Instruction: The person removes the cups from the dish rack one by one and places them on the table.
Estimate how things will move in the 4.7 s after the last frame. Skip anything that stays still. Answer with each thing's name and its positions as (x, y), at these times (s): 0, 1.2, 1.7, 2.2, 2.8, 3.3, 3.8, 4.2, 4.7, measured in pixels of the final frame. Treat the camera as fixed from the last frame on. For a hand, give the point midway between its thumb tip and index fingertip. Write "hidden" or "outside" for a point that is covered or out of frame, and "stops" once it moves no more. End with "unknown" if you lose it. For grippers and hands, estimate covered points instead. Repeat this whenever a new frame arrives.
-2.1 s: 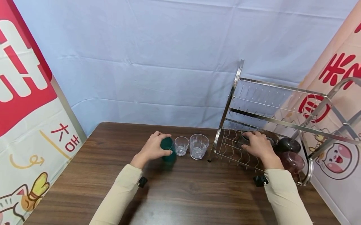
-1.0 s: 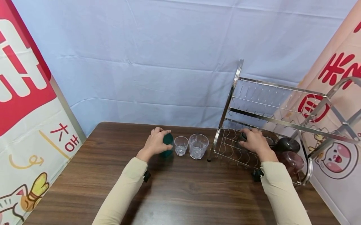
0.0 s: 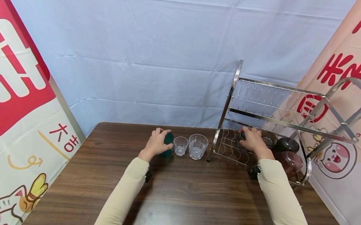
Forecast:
smoky gray glass: (243, 137) (242, 139) (240, 141) (235, 144) (228, 147) (222, 150) (212, 151) (204, 152) (201, 152)
left hand: (176, 137) (177, 142) (181, 146) (183, 148) (188, 150) (190, 152) (193, 153) (196, 154) (196, 151)
right hand: (244, 136) (245, 137) (242, 139) (238, 142) (231, 145) (225, 149) (220, 150) (217, 151) (215, 150)

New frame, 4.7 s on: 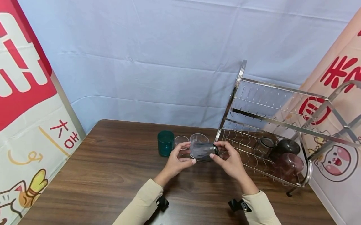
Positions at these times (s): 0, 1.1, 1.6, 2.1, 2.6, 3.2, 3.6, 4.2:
smoky gray glass: (202, 151) (199, 153) (196, 153) (186, 153) (178, 155) (172, 157) (166, 158) (158, 157)
left hand: (197, 151) (196, 150) (193, 149) (186, 150) (182, 152) (179, 154) (174, 155) (166, 153)
right hand: (217, 150) (213, 149) (212, 151) (214, 155) (219, 157) (227, 155) (232, 154) (239, 152)

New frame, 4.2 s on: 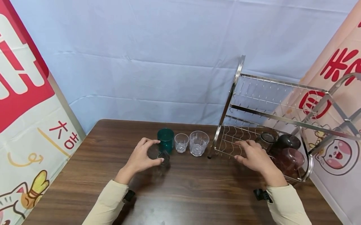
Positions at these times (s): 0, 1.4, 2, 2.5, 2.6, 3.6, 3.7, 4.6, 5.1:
smoky gray glass: (159, 156) (147, 148) (147, 144) (148, 142) (148, 142) (150, 142) (150, 142) (147, 141) (147, 141)
smoky gray glass: (265, 141) (265, 141) (265, 141) (258, 139) (257, 140) (258, 139) (257, 138) (254, 138) (251, 138)
left hand: (166, 151) (155, 143) (155, 139) (156, 137) (157, 137) (159, 138) (159, 137) (159, 138) (163, 141)
right hand: (240, 149) (254, 140) (259, 137) (261, 138) (262, 138) (264, 135) (263, 135) (259, 135) (256, 135)

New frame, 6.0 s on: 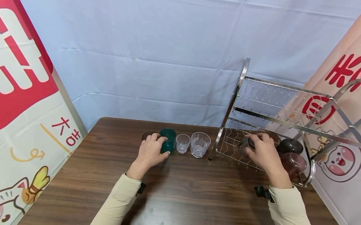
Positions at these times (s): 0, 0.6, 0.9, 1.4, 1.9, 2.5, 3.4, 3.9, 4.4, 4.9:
smoky gray glass: (247, 144) (241, 147) (236, 148) (231, 149) (226, 150) (220, 152) (209, 154) (208, 155) (206, 155) (203, 155)
left hand: (172, 146) (181, 150) (184, 151) (191, 154) (197, 157) (202, 154) (207, 151) stops
right hand: (251, 142) (245, 143) (242, 144) (236, 147) (234, 148) (231, 151) (223, 153) (222, 154) (223, 153) (224, 157)

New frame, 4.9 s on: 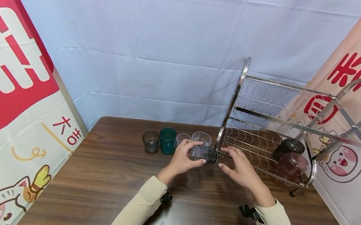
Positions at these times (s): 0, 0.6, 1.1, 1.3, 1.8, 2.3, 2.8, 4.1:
left hand: (208, 152) (210, 152) (211, 152) (212, 153) (213, 155) (214, 156) (215, 157) (215, 159)
right hand: (225, 157) (231, 155) (239, 155) (244, 155) (256, 154) (267, 154) (278, 153) (287, 158)

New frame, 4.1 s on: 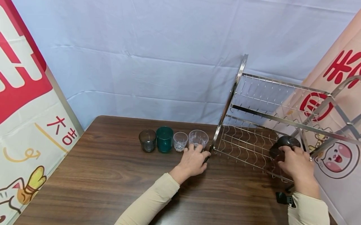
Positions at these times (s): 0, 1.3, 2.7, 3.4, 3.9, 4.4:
smoky gray glass: (202, 157) (192, 157) stops
tall pink tumbler: (289, 164) (280, 152) (251, 152) (237, 152) (231, 153) (228, 154)
left hand: (212, 158) (211, 154) (227, 153) stops
right hand: (283, 155) (281, 149) (259, 150) (254, 150) (250, 152) (248, 152)

